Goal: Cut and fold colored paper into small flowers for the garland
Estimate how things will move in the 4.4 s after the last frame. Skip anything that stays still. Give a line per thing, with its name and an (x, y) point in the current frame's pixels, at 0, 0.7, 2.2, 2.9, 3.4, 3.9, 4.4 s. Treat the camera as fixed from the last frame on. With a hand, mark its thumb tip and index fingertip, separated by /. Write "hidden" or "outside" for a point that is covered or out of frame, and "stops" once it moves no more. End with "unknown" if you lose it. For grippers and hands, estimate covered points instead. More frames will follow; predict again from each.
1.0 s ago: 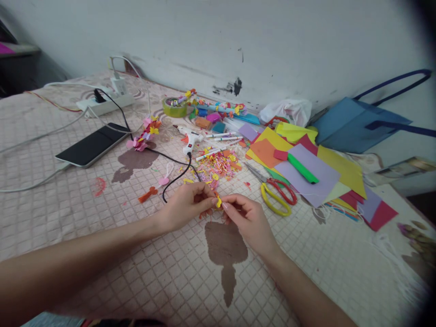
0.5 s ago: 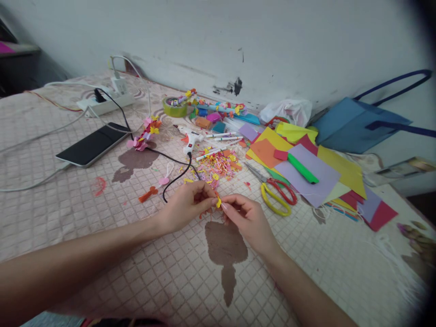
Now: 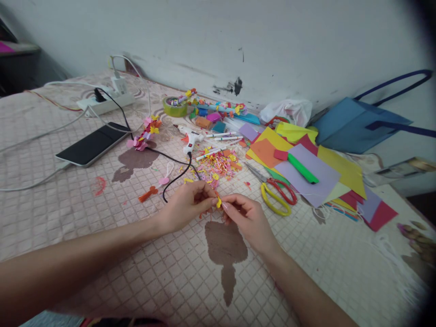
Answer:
right hand: (223, 204)/(218, 205) (226, 207)/(220, 207) (225, 204)/(224, 209) (222, 205)/(223, 210) stops

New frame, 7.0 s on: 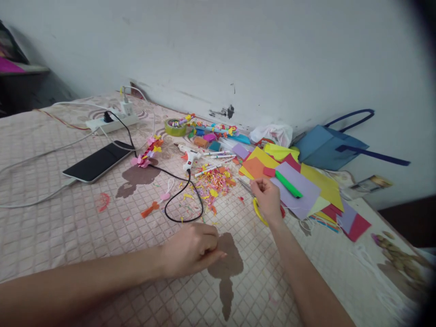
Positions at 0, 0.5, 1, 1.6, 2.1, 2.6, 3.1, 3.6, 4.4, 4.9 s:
small orange paper strip: hidden hidden hidden hidden (229, 172) (242, 170) (237, 161) (238, 160) (241, 169) (217, 220)
left hand: (225, 254)/(214, 261) (226, 258)/(211, 259) (223, 254)/(213, 259) (223, 254)/(216, 258) (223, 255)/(216, 258) (222, 254)/(215, 258) (224, 255)/(215, 261) (223, 252)/(214, 259) (220, 240)/(214, 250) (218, 214)/(213, 218)
right hand: (251, 182)/(251, 186) (243, 188)/(241, 188) (234, 184)/(232, 186) (238, 177)/(236, 178) (229, 176)/(226, 173) (246, 169)/(243, 169) (235, 162)/(235, 159) (240, 161)/(242, 163) (243, 167)/(243, 169) (221, 222)/(221, 225)

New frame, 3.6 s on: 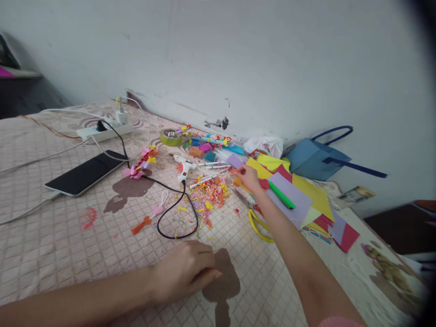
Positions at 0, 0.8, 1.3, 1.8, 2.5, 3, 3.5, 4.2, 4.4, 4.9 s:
small orange paper strip: (233, 171) (237, 181) (213, 235) (217, 236) (214, 238) (232, 177) (227, 180) (227, 180) (227, 180) hidden
orange paper rectangle: (251, 182) (251, 182) (251, 182) (251, 182) (251, 182) (251, 182) (251, 181) (253, 182) (233, 210) (218, 239)
left hand: (220, 273)/(211, 280) (217, 259)/(210, 270) (214, 230)/(209, 234) (214, 228)/(208, 234) (215, 235)/(210, 239) (213, 246)/(213, 252) (212, 248)/(213, 257) (214, 244)/(213, 256) (217, 243)/(216, 233) (208, 237)/(211, 221)
right hand: (235, 172)/(237, 174) (238, 179)/(238, 180) (217, 238)/(217, 242) (225, 226)/(218, 238) (215, 237)/(214, 240) (237, 174)/(235, 176) (254, 190)/(254, 188) (259, 182)/(259, 185) (236, 211)/(235, 209) (230, 243)/(223, 236)

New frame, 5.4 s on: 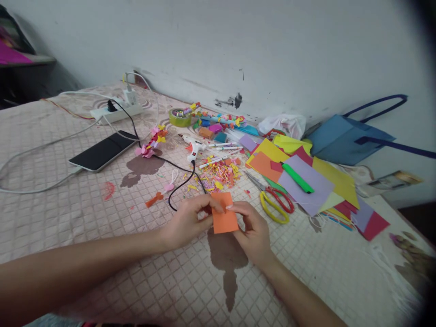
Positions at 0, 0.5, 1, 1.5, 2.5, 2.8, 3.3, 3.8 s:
orange paper rectangle: (224, 213) (225, 208) (223, 209) (222, 212) (230, 211) (231, 213) (233, 221) (235, 219)
left hand: (212, 217)/(222, 215) (222, 215)/(216, 219) (223, 215)/(217, 207) (221, 212)/(220, 209) (216, 219)/(224, 217) (214, 217)/(222, 215) (211, 212)/(227, 206) (216, 219)/(229, 217)
right hand: (230, 220)/(227, 212) (228, 217)/(228, 217) (225, 214)/(225, 213) (233, 208)/(228, 217) (232, 211)/(233, 209) (232, 211)/(233, 208) (228, 214)/(226, 212) (228, 218)/(230, 219)

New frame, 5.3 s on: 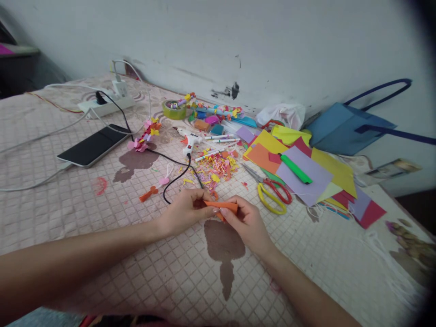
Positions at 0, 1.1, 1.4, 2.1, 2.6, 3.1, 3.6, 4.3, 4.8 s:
orange paper rectangle: (221, 208) (220, 207) (220, 208) (222, 207) (224, 207) (231, 207) (221, 208) (215, 205) (216, 206)
left hand: (220, 211)/(215, 211) (217, 205)/(215, 209) (218, 208)/(216, 211) (219, 207)/(216, 209) (219, 210)/(218, 199) (219, 218)/(224, 215) (220, 217)/(224, 214) (218, 207)/(215, 193) (219, 207)/(218, 209)
right hand: (223, 210)/(221, 213) (225, 206)/(223, 212) (223, 209)/(222, 212) (225, 207)/(225, 213) (226, 204)/(226, 210) (232, 199)/(230, 208) (228, 201)/(228, 206) (227, 205)/(224, 217) (224, 207)/(223, 214)

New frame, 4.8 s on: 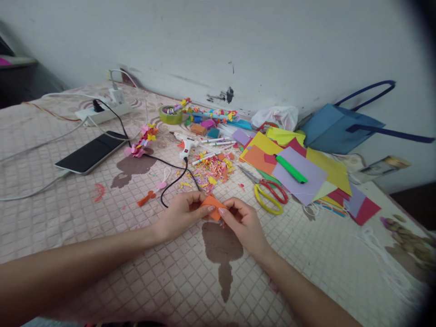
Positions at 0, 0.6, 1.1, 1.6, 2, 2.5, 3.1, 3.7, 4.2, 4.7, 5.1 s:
orange paper rectangle: (213, 208) (213, 209) (213, 210) (214, 214) (214, 213) (212, 212) (216, 207) (214, 206) (213, 223) (210, 202) (213, 189)
left hand: (215, 208)/(215, 210) (215, 210)/(215, 211) (216, 211)/(216, 212) (213, 205)/(211, 211) (217, 212)/(212, 217) (221, 221)/(219, 222) (216, 208)/(220, 222) (215, 201)/(209, 217) (215, 211)/(208, 220) (216, 204)/(212, 208) (217, 191)/(211, 196)
right hand: (221, 209)/(220, 215) (220, 210)/(221, 215) (221, 209)/(224, 217) (220, 212)/(223, 221) (221, 210)/(224, 219) (220, 211)/(223, 221) (223, 207)/(227, 218) (226, 203)/(221, 214) (218, 211)/(222, 218) (220, 207)/(222, 214) (263, 195)/(271, 190)

